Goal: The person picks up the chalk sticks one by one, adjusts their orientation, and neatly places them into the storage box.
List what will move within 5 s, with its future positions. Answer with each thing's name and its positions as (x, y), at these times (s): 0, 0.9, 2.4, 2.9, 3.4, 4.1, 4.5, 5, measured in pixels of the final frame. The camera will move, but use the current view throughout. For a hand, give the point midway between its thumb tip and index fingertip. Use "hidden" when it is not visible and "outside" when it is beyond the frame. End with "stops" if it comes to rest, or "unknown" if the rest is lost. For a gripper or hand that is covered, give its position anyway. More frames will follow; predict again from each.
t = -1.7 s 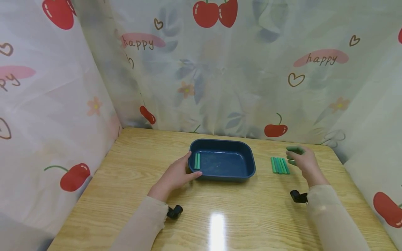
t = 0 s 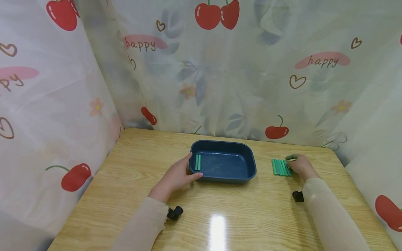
green chalk stick: (288, 168) (289, 169) (291, 162) (284, 155) (273, 150) (256, 145) (244, 145) (229, 147)
right hand: (284, 160) (284, 163) (284, 153) (279, 147) (269, 142) (253, 137) (242, 137) (228, 139)

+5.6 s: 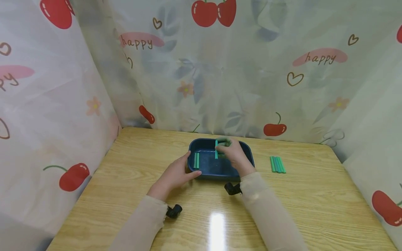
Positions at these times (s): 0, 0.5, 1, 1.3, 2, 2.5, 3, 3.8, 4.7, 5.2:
green chalk stick: (216, 149) (208, 154) (205, 157) (205, 158) (204, 160) (200, 161) stops
right hand: (216, 143) (207, 146) (205, 151) (204, 151) (203, 153) (205, 152) (207, 150) (210, 150) (219, 150) (228, 150)

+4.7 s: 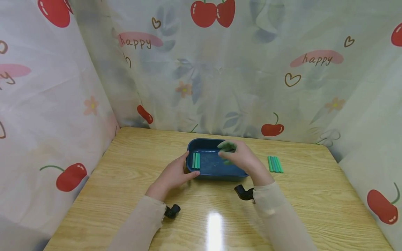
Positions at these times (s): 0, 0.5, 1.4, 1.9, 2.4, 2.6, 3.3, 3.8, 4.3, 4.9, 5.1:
right hand: (218, 150) (227, 150) (252, 149) (263, 152) (269, 154) (270, 155) (275, 156) (276, 157) (275, 158) (277, 159) (278, 160)

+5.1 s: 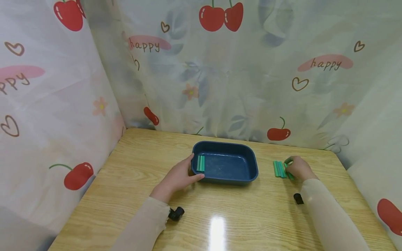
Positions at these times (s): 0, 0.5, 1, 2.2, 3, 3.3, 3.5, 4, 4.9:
green chalk stick: (288, 171) (290, 173) (289, 171) (278, 159) (258, 152) (250, 150) (245, 150) (233, 148) (215, 152)
right hand: (284, 165) (285, 165) (283, 163) (274, 152) (255, 144) (247, 142) (243, 142) (231, 141) (215, 144)

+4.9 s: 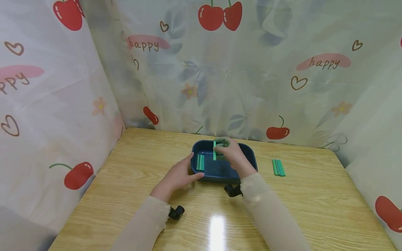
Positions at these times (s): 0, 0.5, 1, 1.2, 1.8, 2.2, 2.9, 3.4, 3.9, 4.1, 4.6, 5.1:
green chalk stick: (215, 151) (210, 156) (209, 159) (209, 160) (206, 162) stops
right hand: (214, 143) (209, 149) (208, 153) (208, 153) (208, 155) (209, 153) (210, 151) (214, 151) (223, 152) (226, 152) (235, 152) (245, 153)

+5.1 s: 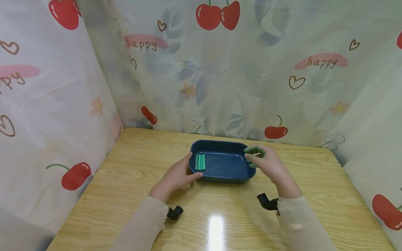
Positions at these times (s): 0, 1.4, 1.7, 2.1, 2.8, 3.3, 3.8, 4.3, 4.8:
right hand: (244, 153) (266, 152) (270, 152) (273, 154) (276, 157) (277, 159) (278, 161) stops

